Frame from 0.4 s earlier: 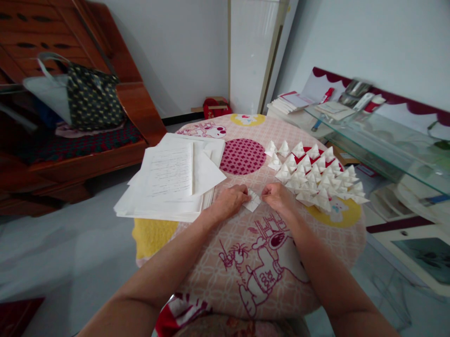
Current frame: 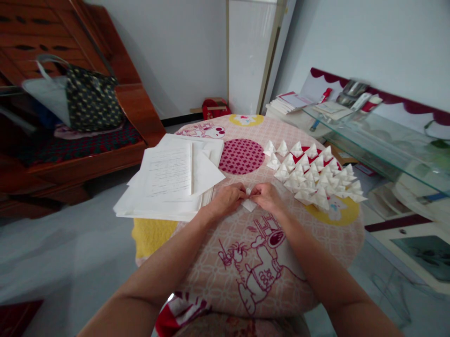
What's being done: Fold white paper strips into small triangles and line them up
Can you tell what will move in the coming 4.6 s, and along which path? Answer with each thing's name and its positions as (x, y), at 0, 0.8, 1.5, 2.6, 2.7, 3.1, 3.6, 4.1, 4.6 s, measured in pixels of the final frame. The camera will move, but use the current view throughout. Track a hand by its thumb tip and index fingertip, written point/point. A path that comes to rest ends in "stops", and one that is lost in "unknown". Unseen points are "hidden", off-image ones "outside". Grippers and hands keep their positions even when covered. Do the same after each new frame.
small folded white paper: (249, 202) (249, 202) (250, 202) (249, 199) (251, 190) (253, 181) (251, 191) (253, 188) (250, 200)
left hand: (242, 199)/(247, 203) (243, 199)/(246, 203) (243, 197)/(248, 189) (246, 192)/(246, 189) (244, 187)/(244, 183) (248, 185)/(245, 183) (247, 183)/(240, 190) (242, 187)/(245, 189) (241, 207)/(244, 210)
right hand: (252, 198)/(250, 199) (250, 198)/(251, 198) (251, 199)/(252, 198) (253, 188)/(256, 190) (260, 179)/(263, 185) (252, 188)/(252, 189) (253, 195)/(253, 197) (261, 187)/(257, 191) (255, 209)/(258, 212)

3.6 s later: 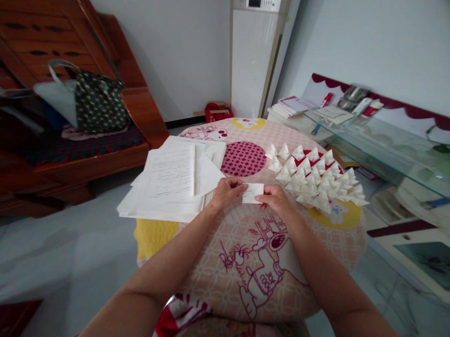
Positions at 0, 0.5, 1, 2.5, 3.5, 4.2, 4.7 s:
small folded white paper: (253, 193) (254, 190) (252, 202) (251, 201) (251, 201) (254, 200) (255, 202)
left hand: (249, 185)/(242, 192) (244, 189)/(247, 191) (243, 209)/(246, 213) (244, 201)/(241, 202) (243, 200)/(244, 197) (245, 201)/(253, 205) (245, 201)/(253, 204)
right hand: (255, 198)/(254, 199) (262, 190)/(259, 193) (257, 211)/(259, 214) (257, 202)/(258, 205) (258, 202)/(259, 204) (256, 205)/(258, 204) (263, 202)/(263, 202)

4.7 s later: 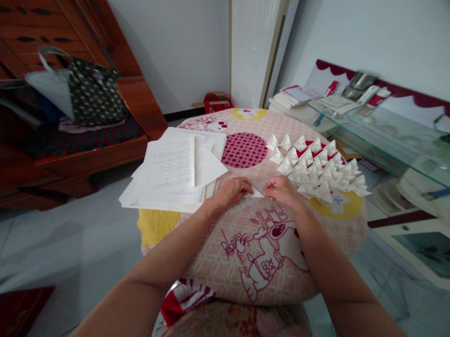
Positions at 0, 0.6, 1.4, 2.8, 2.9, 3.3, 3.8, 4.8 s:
small folded white paper: (256, 193) (252, 191) (249, 192) (252, 183) (251, 183) (253, 179) (252, 181) (255, 173)
left hand: (246, 192)/(254, 195) (249, 193)/(252, 191) (237, 194)/(252, 189) (252, 176)/(248, 183) (251, 176)/(246, 183) (255, 178)/(248, 184) (255, 170)/(245, 181) (251, 168)/(250, 174)
right hand: (264, 193)/(263, 193) (255, 194)/(256, 194) (254, 195)/(257, 194) (258, 185)/(263, 191) (256, 184)/(263, 191) (259, 178)/(265, 187) (260, 176)/(263, 186) (258, 176)/(255, 180)

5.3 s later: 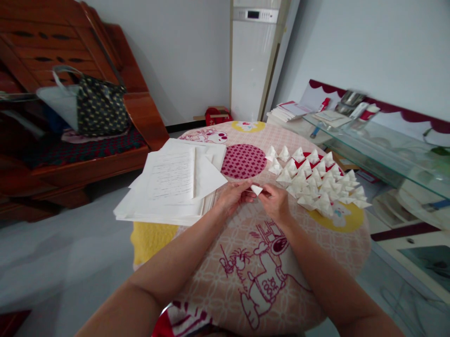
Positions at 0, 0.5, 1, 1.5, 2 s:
right hand: (260, 192)/(257, 196) (264, 190)/(256, 191) (259, 191)/(258, 190) (257, 189)/(257, 195) (249, 197)/(252, 204)

